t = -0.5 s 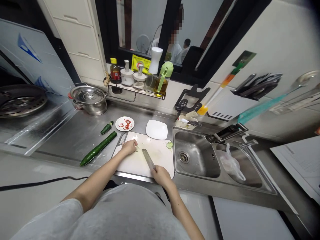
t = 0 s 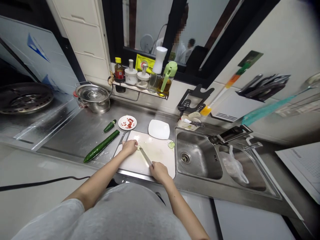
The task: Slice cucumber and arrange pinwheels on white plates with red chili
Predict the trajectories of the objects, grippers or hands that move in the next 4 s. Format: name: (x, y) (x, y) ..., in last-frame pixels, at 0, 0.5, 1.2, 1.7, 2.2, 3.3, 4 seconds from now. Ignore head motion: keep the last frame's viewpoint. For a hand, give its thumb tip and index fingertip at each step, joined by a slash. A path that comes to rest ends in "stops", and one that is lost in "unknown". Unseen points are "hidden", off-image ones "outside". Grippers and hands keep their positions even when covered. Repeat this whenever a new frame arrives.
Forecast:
kitchen knife with black handle: (149, 161) (149, 158) (149, 156) (152, 159) (156, 162) (159, 163) (171, 160)
stack of thin cucumber slices: (138, 147) (139, 147) (138, 148) (139, 148) (139, 148) (129, 149) hidden
left hand: (135, 147)/(137, 146) (135, 148)/(137, 146) (135, 148)/(138, 146) (136, 148)/(138, 146) (137, 147)/(137, 146) (126, 147)/(128, 148) (137, 143)/(137, 143)
right hand: (152, 166)/(152, 167) (153, 164)/(152, 164) (153, 161)/(151, 161) (156, 164)/(155, 165) (157, 167)/(156, 168) (158, 167)/(156, 168) (169, 159)/(170, 158)

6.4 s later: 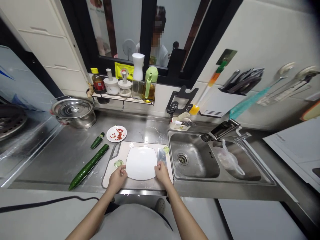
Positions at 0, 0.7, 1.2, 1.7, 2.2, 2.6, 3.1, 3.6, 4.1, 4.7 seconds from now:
thin cucumber slice: hidden hidden hidden hidden (123, 160) (133, 161) (133, 162) (134, 162) (135, 165) (136, 162)
left hand: (125, 173)/(126, 167) (123, 176)/(125, 170) (116, 165)/(115, 161) (117, 162)/(117, 160) (123, 159)/(121, 159) (133, 164)/(132, 161) (134, 164)/(134, 160) (134, 159)/(136, 163) (136, 164)/(136, 158) (137, 162)/(135, 154)
right hand: (157, 167)/(157, 166) (155, 170)/(154, 169) (155, 169)/(155, 165) (154, 172)/(153, 169) (152, 167)/(151, 166) (135, 162)/(134, 160) (135, 163)/(136, 165) (137, 162)/(138, 162) (138, 165)/(137, 167) (139, 164)/(139, 165)

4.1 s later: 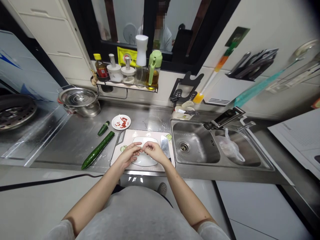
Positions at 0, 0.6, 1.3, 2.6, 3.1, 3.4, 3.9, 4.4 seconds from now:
thin cucumber slice: (141, 148) (142, 146) (145, 142) stops
left hand: (142, 147)/(141, 143) (142, 145)/(141, 139) (146, 142)/(144, 139) (144, 140)/(145, 138) (144, 139)/(146, 138) (144, 139)/(145, 138) (125, 142)/(125, 140) (123, 150)/(121, 147)
right hand: (144, 148)/(143, 150) (145, 148)/(145, 149) (146, 145)/(147, 146) (148, 143)/(147, 142) (148, 144)/(147, 143) (147, 144)/(147, 143) (159, 146)/(157, 144) (155, 150)/(153, 150)

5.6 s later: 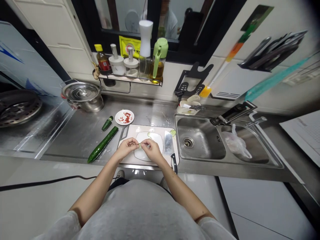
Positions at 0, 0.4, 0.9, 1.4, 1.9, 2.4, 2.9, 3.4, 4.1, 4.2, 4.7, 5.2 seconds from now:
thin cucumber slice: (139, 145) (142, 146) (142, 147) (144, 150) (143, 149) (144, 149) (144, 147) (148, 139) (149, 136) stops
left hand: (139, 145)/(138, 144) (140, 146)/(140, 145) (140, 145)/(140, 147) (144, 149)/(143, 144) (143, 148)/(141, 142) (142, 148)/(141, 141) (143, 148)/(143, 142) (146, 142)/(147, 138) (146, 136)/(148, 137) stops
right hand: (142, 144)/(141, 145) (144, 145)/(144, 147) (146, 148)/(145, 149) (146, 149)/(145, 152) (146, 148)/(145, 150) (146, 148)/(145, 151) (146, 148)/(146, 151) (151, 140)/(151, 141) (151, 135)/(151, 135) stops

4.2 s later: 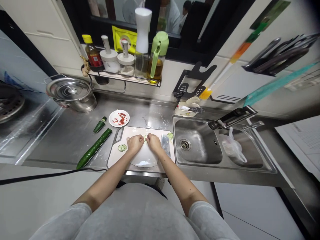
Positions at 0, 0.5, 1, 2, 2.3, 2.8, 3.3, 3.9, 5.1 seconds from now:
thin cucumber slice: hidden hidden hidden hidden hidden hidden (129, 146) (142, 143) (145, 148)
left hand: (142, 140)/(143, 140) (142, 139)/(143, 140) (142, 140)/(143, 140) (123, 144)/(124, 143) (122, 147)/(120, 145) (122, 148)/(123, 145) (130, 145)/(129, 144) (142, 145)/(141, 136) (143, 149)/(148, 142)
right hand: (147, 138)/(147, 138) (147, 138)/(148, 138) (148, 139)/(150, 138) (153, 142)/(152, 142) (152, 147)/(151, 147) (155, 154)/(153, 155) (153, 153)/(151, 152) (144, 143)/(144, 145) (148, 148)/(146, 149)

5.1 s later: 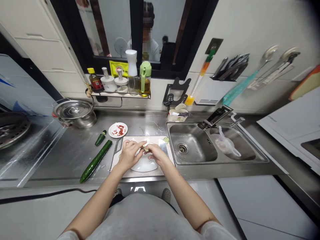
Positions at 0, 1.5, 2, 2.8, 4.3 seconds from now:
thin cucumber slice: (143, 149) (152, 155) (152, 153) (151, 153) (153, 155)
left hand: (142, 149)/(146, 143) (152, 154)/(150, 154) (151, 153)/(150, 154) (150, 152)/(150, 151) (152, 153)/(151, 154)
right hand: (146, 148)/(145, 149) (153, 154)/(155, 158) (153, 154)/(154, 156) (153, 156)/(153, 156) (154, 159)/(153, 158)

